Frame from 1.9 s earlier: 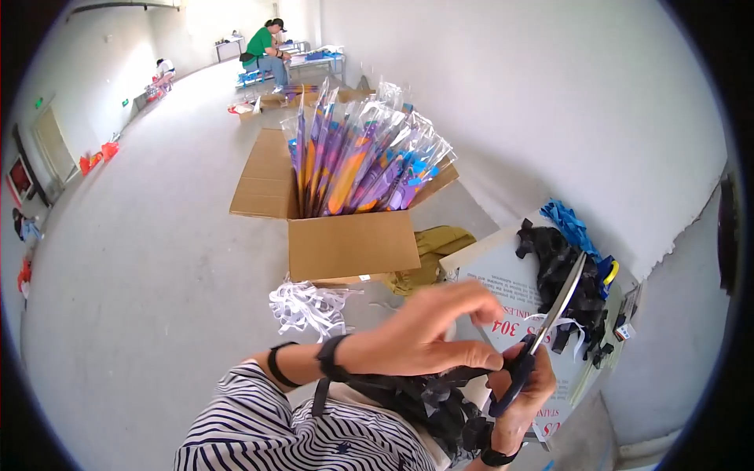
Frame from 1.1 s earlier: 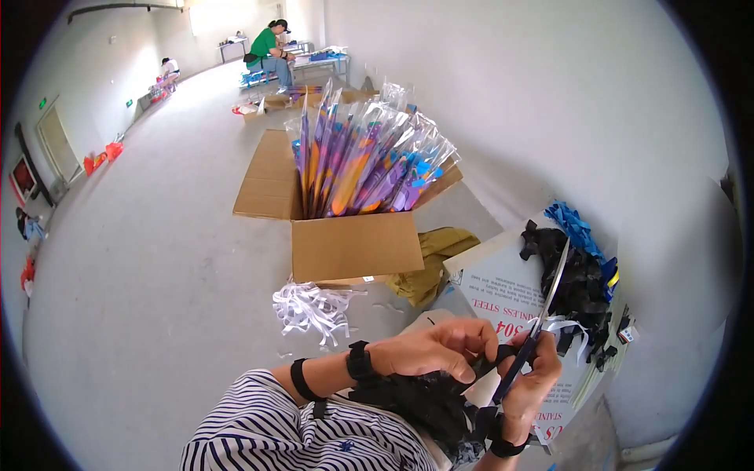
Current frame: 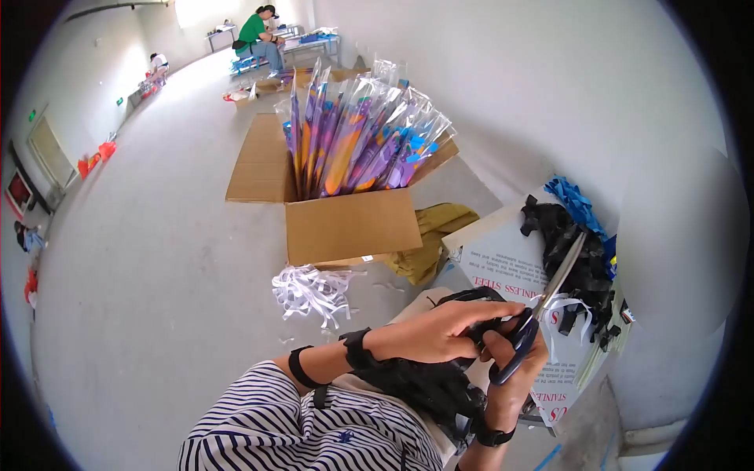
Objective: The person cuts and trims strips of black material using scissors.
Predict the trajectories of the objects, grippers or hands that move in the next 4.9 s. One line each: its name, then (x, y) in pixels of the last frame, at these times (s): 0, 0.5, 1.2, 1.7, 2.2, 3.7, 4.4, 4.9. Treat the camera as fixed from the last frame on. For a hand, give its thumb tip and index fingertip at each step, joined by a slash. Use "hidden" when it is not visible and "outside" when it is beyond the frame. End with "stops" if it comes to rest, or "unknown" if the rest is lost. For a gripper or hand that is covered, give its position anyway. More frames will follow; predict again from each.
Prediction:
dark-handled scissors: (537, 313) (551, 305) (556, 286) (563, 275) (569, 265) (479, 350) (457, 352) (456, 353)
long black fabric strip: (485, 330) (486, 331) (489, 327) (498, 310) (501, 309) (461, 238) (471, 256) (472, 256)
left hand: (477, 348)/(520, 306) (475, 355)/(503, 308) (459, 367)/(491, 350) (472, 341)/(496, 324) (467, 361)/(488, 337) (451, 262)/(464, 196) (457, 290)/(482, 217) (459, 291)/(480, 213)
right hand: (490, 334)/(503, 326) (508, 317)/(520, 316) (515, 296)/(528, 294) (524, 288)/(531, 285) (531, 272)/(538, 270) (443, 386)/(460, 357) (430, 371)/(445, 371) (433, 372)/(438, 375)

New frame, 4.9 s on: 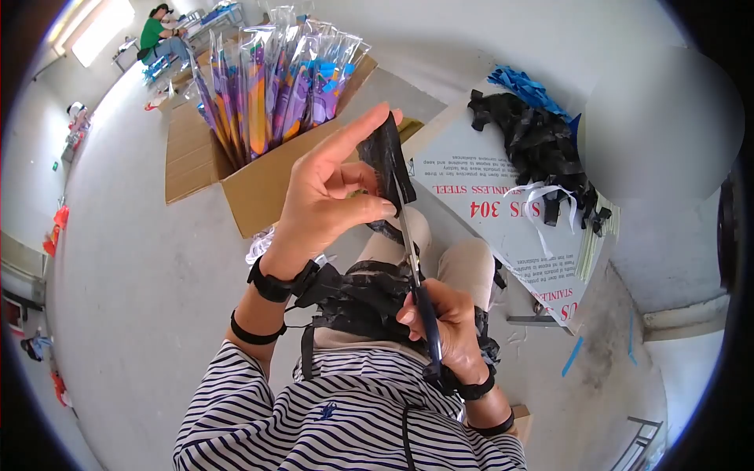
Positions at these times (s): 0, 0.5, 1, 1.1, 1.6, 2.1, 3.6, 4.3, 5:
long black fabric strip: (388, 162) (398, 180) (391, 177) (394, 179) (399, 183) (387, 171) (389, 180) (377, 165) (388, 180)
left hand: (387, 210)/(382, 108) (392, 233)/(395, 125) (388, 232)/(386, 117) (390, 239)/(387, 120) (394, 246)/(389, 125) (384, 191)/(387, 116) (391, 248)/(385, 123) (379, 187)/(373, 112) (387, 222)/(387, 126)

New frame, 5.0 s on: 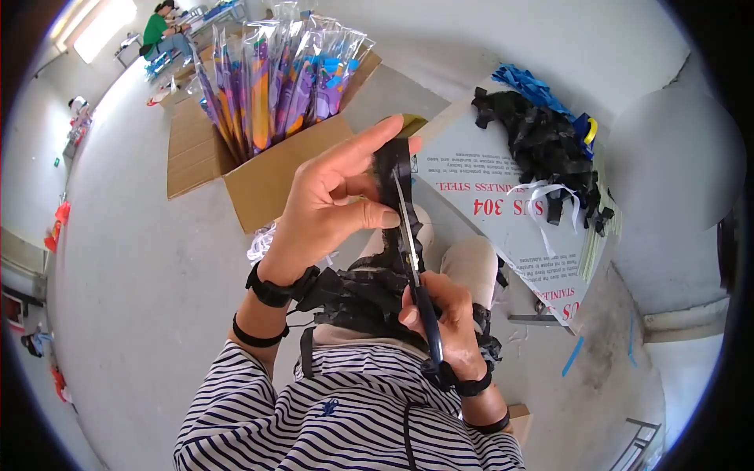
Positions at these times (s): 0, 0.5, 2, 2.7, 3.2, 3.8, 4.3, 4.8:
dark-handled scissors: (417, 280) (417, 277) (419, 267) (406, 265) (370, 272) (398, 291) stops
long black fabric strip: (394, 174) (396, 175) (392, 169) (365, 172) (333, 176) (382, 203) stops
left hand: (393, 217)/(393, 120) (398, 234)/(400, 121) (391, 196)/(394, 121) (377, 196)/(380, 126) (344, 199)/(338, 128) (398, 230)/(396, 157) stops
right hand: (390, 315)/(411, 306) (391, 320)/(408, 303) (386, 308)/(406, 303) (380, 318)/(391, 305) (527, 296)/(470, 258) unknown

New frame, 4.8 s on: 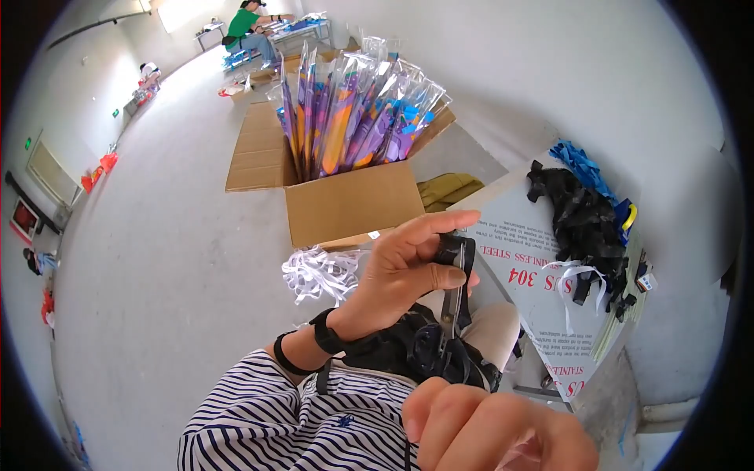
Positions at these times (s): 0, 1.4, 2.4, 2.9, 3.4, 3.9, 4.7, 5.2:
dark-handled scissors: (447, 327) (451, 327) (440, 324) (442, 330) (500, 329) (500, 293) (527, 309) (451, 342)
long black fabric strip: (455, 253) (458, 258) (453, 243) (444, 229) (433, 230) (460, 259) (416, 214) (427, 224)
left hand: (461, 279)/(473, 216) (464, 284)/(475, 224) (456, 262)/(463, 201) (450, 249)/(454, 182) (442, 241)/(449, 191) (464, 261)/(471, 219) (425, 233)/(421, 169) (428, 256)/(442, 174)

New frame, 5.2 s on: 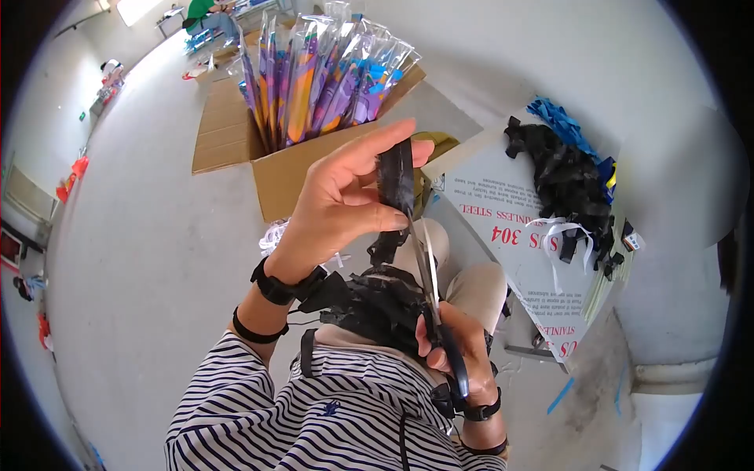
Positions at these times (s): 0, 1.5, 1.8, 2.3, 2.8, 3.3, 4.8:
dark-handled scissors: (435, 312) (426, 291) (425, 280) (422, 279) (422, 284) (423, 287) (424, 281)
long black fabric strip: (396, 183) (413, 196) (408, 191) (405, 187) (409, 193) (410, 200) (403, 190)
left hand: (400, 218)/(410, 125) (411, 249)/(425, 144) (406, 247)/(425, 135) (403, 248)/(416, 127) (408, 255)/(418, 133) (410, 255)/(415, 130) (398, 241)/(402, 128)
right hand: (416, 363)/(424, 337) (414, 338)/(411, 316) (402, 328)/(408, 320) (400, 326)/(406, 318) (401, 318)/(406, 318) stops

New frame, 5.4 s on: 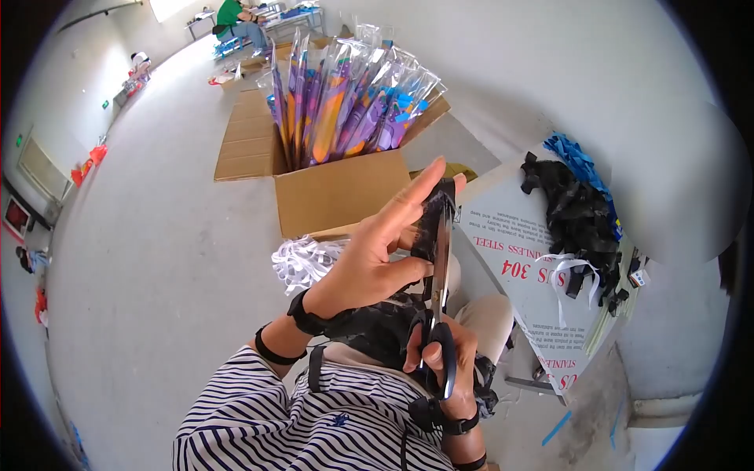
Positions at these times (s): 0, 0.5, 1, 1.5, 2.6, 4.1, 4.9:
long black fabric strip: (434, 214) (433, 216) (435, 227) (431, 220) (427, 220) (433, 228) (433, 230)
left hand: (429, 267)/(435, 160) (430, 272)/(428, 154) (427, 279)/(436, 162) (423, 275)/(427, 154) (424, 269)/(413, 149) (422, 272)/(421, 158) (429, 258)/(427, 160)

